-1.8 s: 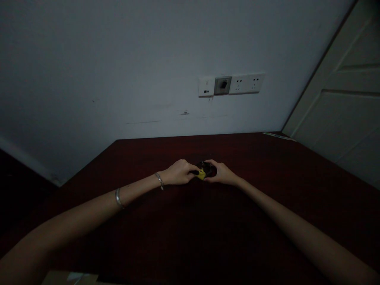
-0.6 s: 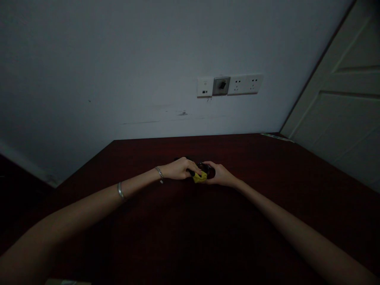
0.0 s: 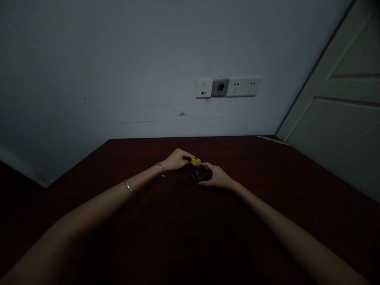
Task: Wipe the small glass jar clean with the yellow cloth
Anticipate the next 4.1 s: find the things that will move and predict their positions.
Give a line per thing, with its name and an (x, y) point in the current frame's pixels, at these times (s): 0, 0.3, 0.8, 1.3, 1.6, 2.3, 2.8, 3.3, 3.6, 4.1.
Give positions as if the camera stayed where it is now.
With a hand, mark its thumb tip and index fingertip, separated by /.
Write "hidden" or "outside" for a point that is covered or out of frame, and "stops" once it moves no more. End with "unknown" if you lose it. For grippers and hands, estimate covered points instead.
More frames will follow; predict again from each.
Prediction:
yellow cloth: (195, 162) (195, 166) (196, 175) (197, 162) (195, 164) (195, 179) (198, 158) (204, 166) (208, 170) (204, 176)
left hand: (188, 161)/(198, 158) (185, 165)/(198, 164) (189, 174)/(199, 177) (190, 161)/(199, 160) (188, 165)/(197, 163) (187, 179)/(199, 179) (194, 159)/(198, 158) (198, 165)/(199, 166) (202, 169)/(206, 169) (197, 176)/(207, 177)
right hand: (200, 184)/(199, 165) (201, 184)/(199, 165) (200, 184)/(199, 166) (200, 184)/(199, 165) (201, 184)/(199, 165) (201, 184)/(199, 166) (200, 185)/(199, 165) (200, 185)/(201, 159) stops

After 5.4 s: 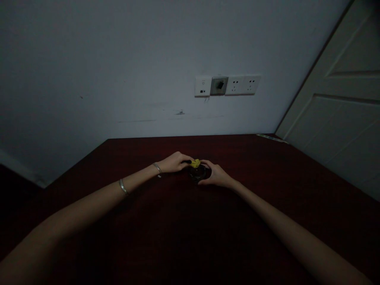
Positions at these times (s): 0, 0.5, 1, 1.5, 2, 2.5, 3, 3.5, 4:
yellow cloth: (195, 164) (196, 174) (199, 160) (203, 164) (209, 172) (199, 180) (194, 170) (199, 164) (195, 170)
left hand: (190, 165)/(197, 163) (188, 175)/(192, 176) (193, 160)/(197, 159) (197, 167)/(199, 164) (202, 176)/(204, 174) (190, 182)/(201, 181) (186, 173)/(195, 169) (192, 168)/(200, 162) (189, 173)/(196, 170)

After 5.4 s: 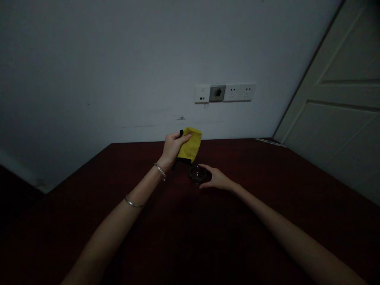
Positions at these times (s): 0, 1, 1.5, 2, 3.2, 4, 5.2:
yellow cloth: (189, 146) (188, 153) (207, 153) (214, 153) (207, 152) (202, 156) (206, 162)
small glass jar: (199, 175) (194, 172) (194, 172) (197, 172) (198, 161) (196, 163) (196, 163)
left hand: (193, 137)/(193, 137) (190, 145)/(190, 144) (202, 159)/(201, 150) (201, 187)/(202, 162) (206, 171)/(197, 155) (207, 173)/(195, 154) (208, 176)/(198, 153)
right hand: (201, 188)/(198, 165) (201, 162)/(200, 150) (204, 152)/(204, 149) (212, 150)/(211, 149) (211, 159)/(199, 145) (211, 161)/(196, 150) (213, 164)/(198, 157)

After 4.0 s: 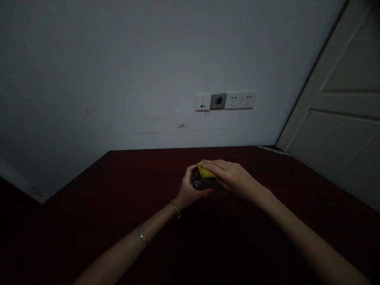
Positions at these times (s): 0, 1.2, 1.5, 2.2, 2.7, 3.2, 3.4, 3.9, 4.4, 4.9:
yellow cloth: (206, 171) (212, 179) (222, 175) (212, 182) (217, 172) (222, 175) (221, 172) (223, 179) (210, 172) (219, 180)
small glass jar: (200, 179) (200, 179) (201, 178) (197, 180) (197, 179) (194, 174) (195, 174) (193, 175) (196, 176) (192, 175)
left hand: (212, 190)/(198, 167) (213, 193)/(202, 167) (212, 192)/(200, 166) (211, 193)/(198, 167) (207, 191)/(195, 167) (201, 182)/(190, 164) (201, 183)/(191, 164) (201, 184)/(191, 165) (201, 188)/(193, 166) (198, 183)/(190, 165)
right hand: (216, 177)/(200, 165) (219, 182)/(203, 174) (229, 177)/(210, 168) (224, 182)/(201, 178) (223, 173)/(206, 160) (223, 175)/(208, 161) (218, 171)/(209, 155) (217, 178)/(207, 168) (213, 180)/(203, 164) (214, 178)/(203, 166)

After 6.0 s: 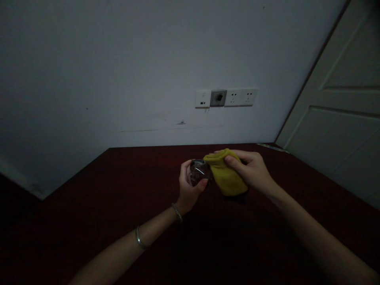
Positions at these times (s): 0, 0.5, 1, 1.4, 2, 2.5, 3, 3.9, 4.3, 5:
yellow cloth: (226, 173) (222, 172) (212, 166) (227, 181) (215, 168) (222, 177) (215, 169) (229, 174) (218, 170) (216, 173)
right hand: (222, 160)/(214, 155) (216, 166)/(209, 159) (216, 173)/(205, 161) (216, 171)/(208, 165) (215, 174)/(206, 165) (215, 177)/(208, 171) (214, 171)/(205, 162) (222, 164)/(215, 157) (216, 173)/(206, 165) (218, 181)/(206, 174)

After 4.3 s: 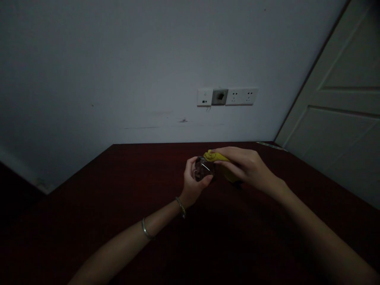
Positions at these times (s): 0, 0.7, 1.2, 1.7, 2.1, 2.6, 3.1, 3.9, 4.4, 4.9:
yellow cloth: (220, 162) (219, 164) (232, 173) (215, 159) (227, 174) (232, 156) (219, 164) (218, 163) (224, 157) (225, 160)
small glass jar: (203, 169) (201, 166) (201, 164) (202, 165) (199, 164) (203, 165) (204, 166) (206, 166) stops
left hand: (212, 176)/(199, 160) (212, 175)/(199, 158) (209, 170)/(196, 156) (213, 174)/(200, 157) (210, 170)/(196, 156) (205, 163)/(201, 157) (204, 163)/(203, 158) (206, 163)/(209, 159) (215, 180)/(208, 155) (218, 178)/(206, 155)
right hand: (219, 164)/(210, 157) (221, 171)/(210, 165) (225, 167)/(216, 161) (218, 165)/(207, 154) (224, 167)/(215, 160) (231, 146)/(227, 141) (217, 160)/(210, 151) (208, 180)/(209, 150) (211, 174)/(213, 144) (221, 153)/(218, 140)

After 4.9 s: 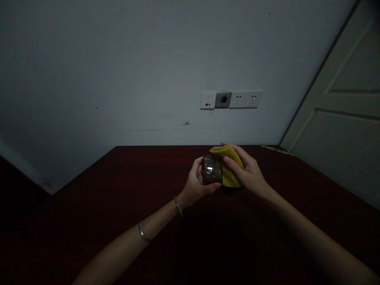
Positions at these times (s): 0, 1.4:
yellow cloth: (229, 166) (240, 174)
right hand: (225, 159)/(222, 145) (231, 166)/(225, 160)

